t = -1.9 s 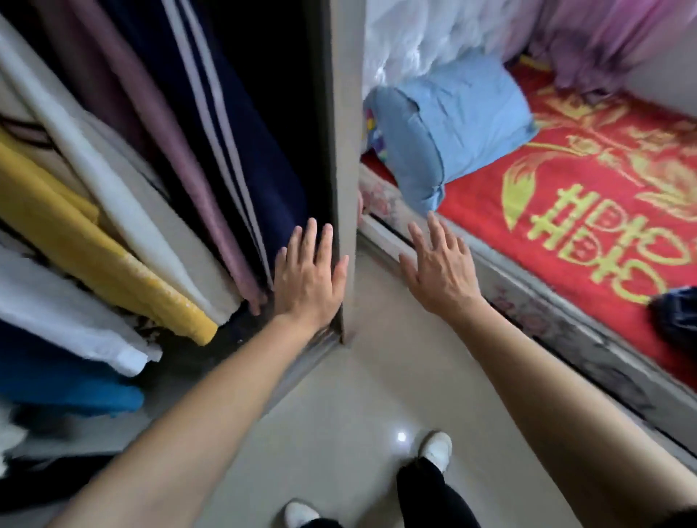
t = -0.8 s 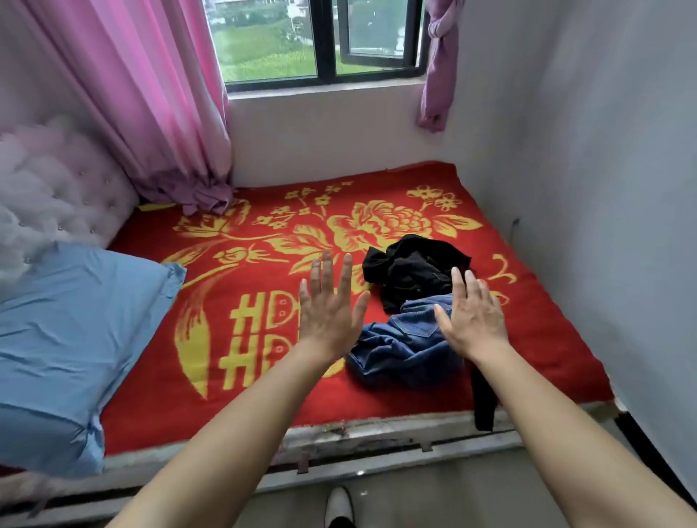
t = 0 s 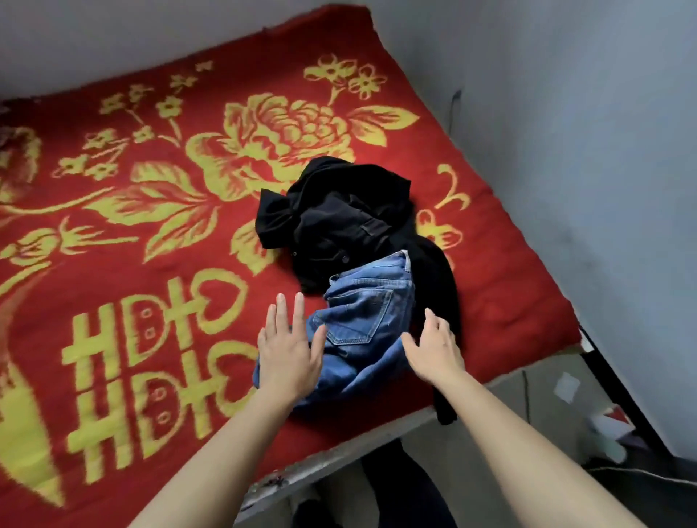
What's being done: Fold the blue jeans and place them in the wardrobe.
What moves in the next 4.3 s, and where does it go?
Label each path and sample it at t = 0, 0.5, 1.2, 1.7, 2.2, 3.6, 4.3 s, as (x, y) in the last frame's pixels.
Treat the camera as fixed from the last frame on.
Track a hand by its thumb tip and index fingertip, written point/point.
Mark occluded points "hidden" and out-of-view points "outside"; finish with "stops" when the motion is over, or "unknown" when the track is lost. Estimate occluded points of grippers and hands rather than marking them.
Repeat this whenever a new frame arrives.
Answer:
blue jeans: (354, 329) (344, 344) (257, 347) (251, 353) (273, 343) (56, 317) hidden
left hand: (323, 326)/(296, 296) (317, 377)/(308, 354) (235, 413)/(237, 410) (257, 449)/(245, 419) (271, 416)/(261, 418) outside unknown
right hand: (406, 332)/(431, 308) (366, 314)/(381, 320) (357, 388)/(339, 372) (325, 454)/(307, 400) (362, 343)/(361, 356) (154, 155)/(162, 135) unknown

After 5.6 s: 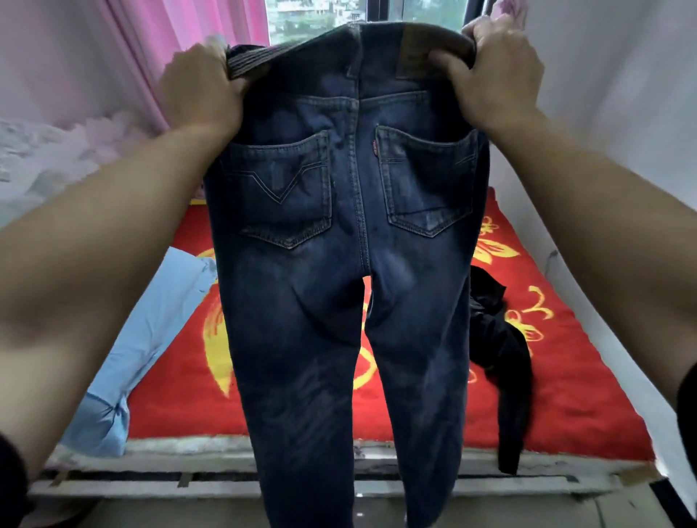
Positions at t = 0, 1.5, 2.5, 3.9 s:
blue jeans: (348, 250) (345, 268) (345, 268) (342, 327)
left hand: (245, 74)/(224, 69) (328, 268)/(319, 256) (328, 395)/(308, 381) (316, 478)/(314, 473)
right hand: (437, 48)/(464, 41) (359, 264)/(366, 255) (394, 389)/(414, 379) (402, 453)/(410, 446)

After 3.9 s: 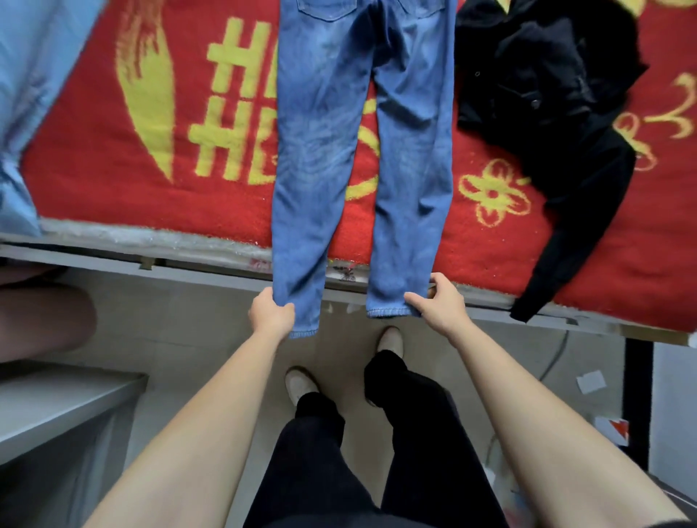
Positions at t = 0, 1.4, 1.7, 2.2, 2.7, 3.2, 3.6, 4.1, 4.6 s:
blue jeans: (348, 98) (312, 161) (319, 155) (319, 154) (331, 117) (339, 113) (349, 108) (333, 121) (357, 102)
left hand: (287, 310)/(286, 302) (309, 254)/(312, 266) (272, 266)/(265, 269) (289, 269)/(281, 275) (311, 154)/(294, 143) (372, 102)/(358, 94) (377, 65)/(374, 65) (272, 70)/(278, 87) outside
right hand: (406, 299)/(418, 290) (323, 130)/(327, 126) (324, 191)/(329, 191) (333, 217)/(341, 223) (373, 106)/(381, 110) (420, 2)/(412, 24) outside outside outside

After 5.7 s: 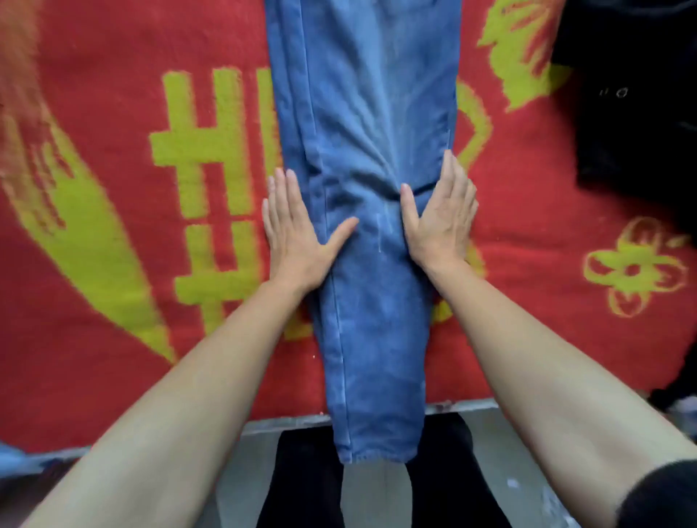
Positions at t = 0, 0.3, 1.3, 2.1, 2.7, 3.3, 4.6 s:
blue jeans: (370, 142) (368, 204) (408, 346) (390, 382) (404, 354) (381, 238) (371, 216)
left hand: (351, 219)/(287, 179) (361, 372)/(329, 363) (387, 527)/(394, 509) outside (347, 473)/(362, 484) (355, 326)/(321, 311) (339, 339)/(320, 364)
right hand: (406, 187)/(450, 159) (382, 355)/(398, 334) (435, 513)/(437, 510) outside (478, 435)/(467, 446) (416, 331)/(432, 314) (413, 333)/(420, 352)

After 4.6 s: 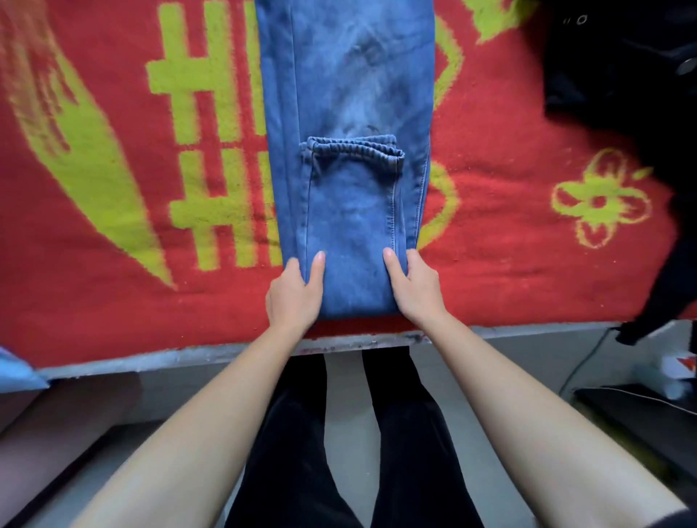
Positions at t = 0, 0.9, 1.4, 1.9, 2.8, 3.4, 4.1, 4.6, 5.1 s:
blue jeans: (348, 136) (348, 172) outside (340, 3) (353, 173) (352, 184) (350, 188) (355, 183) (363, 165)
left hand: (320, 254)/(303, 281) (309, 341)/(318, 290) (283, 53)/(287, 41) (313, 108)/(271, 121) (314, 264)/(270, 215) (352, 198)/(315, 196) (324, 342)/(325, 271) (312, 327)/(332, 286) (303, 110)/(267, 79)
right hand: (388, 251)/(396, 270) (396, 334)/(386, 290) (419, 51)/(424, 74) (387, 96)/(423, 118) (382, 269)/(416, 196) (372, 188)/(390, 186) (372, 340)/(376, 270) (397, 328)/(385, 292) (438, 105)/(469, 57)

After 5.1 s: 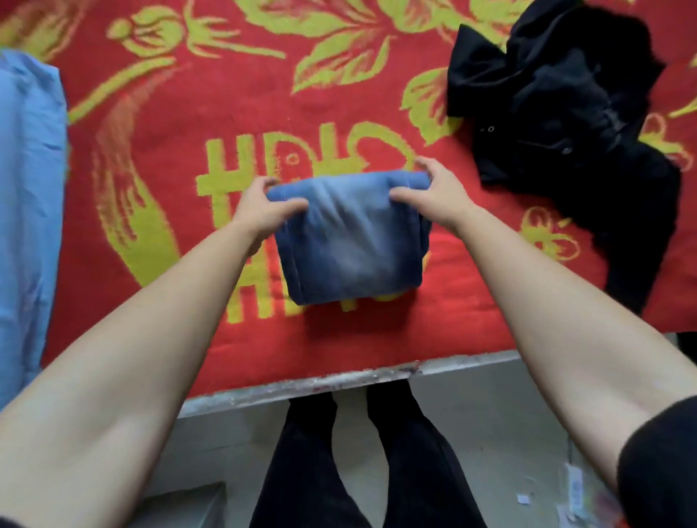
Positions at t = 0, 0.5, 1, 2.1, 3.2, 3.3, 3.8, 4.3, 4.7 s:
blue jeans: (351, 234) (345, 208) (344, 211) (346, 216) (343, 225) (337, 224) (341, 218) (261, 246) outside
left hand: (309, 204)/(284, 186) (337, 231)/(320, 203) (329, 225)/(296, 194) (332, 196)/(314, 162) (304, 211)/(294, 188) (328, 251)/(316, 231) (328, 287)/(329, 239) (243, 366)/(236, 294) outside
right hand: (395, 194)/(412, 164) (364, 239)/(373, 201) (365, 232)/(398, 183) (351, 207)/(345, 141) (375, 208)/(364, 180) (364, 250)/(364, 221) (377, 261)/(369, 244) (361, 306)/(317, 261) outside

